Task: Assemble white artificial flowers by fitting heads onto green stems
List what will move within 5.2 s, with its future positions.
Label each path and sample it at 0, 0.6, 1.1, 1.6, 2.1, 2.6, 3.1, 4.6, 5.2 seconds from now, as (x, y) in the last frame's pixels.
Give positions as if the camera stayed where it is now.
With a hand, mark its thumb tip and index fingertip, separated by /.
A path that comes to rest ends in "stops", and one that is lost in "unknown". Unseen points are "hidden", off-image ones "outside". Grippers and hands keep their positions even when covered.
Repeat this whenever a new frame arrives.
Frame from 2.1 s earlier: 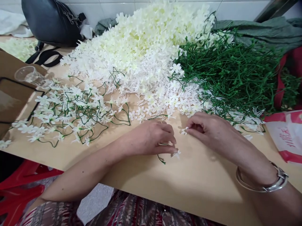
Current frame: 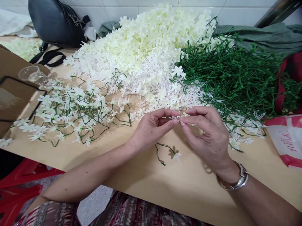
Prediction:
white flower head: (178, 118) (183, 119) (192, 123) (194, 117) (192, 118) (196, 115) (187, 123) (182, 120) (182, 120)
green stem with white blossom: (159, 134) (159, 134) (159, 134) (159, 134) (165, 126) (170, 122) (162, 138) (167, 140) (160, 138)
left hand: (183, 122)/(182, 118) (186, 121)/(181, 120) (191, 127)/(185, 124) (166, 117)/(169, 116) (162, 136)/(160, 140) (173, 124)/(170, 124) (179, 122)/(175, 121) (183, 124)/(177, 122) (179, 121)/(177, 122)
right hand: (183, 121)/(178, 123) (182, 122)/(179, 125) (187, 120)/(190, 122) (193, 115)/(198, 120) (188, 118)/(194, 115) (191, 115)/(199, 111) (184, 124)/(191, 119) (178, 122)/(188, 119) (180, 121)/(189, 119)

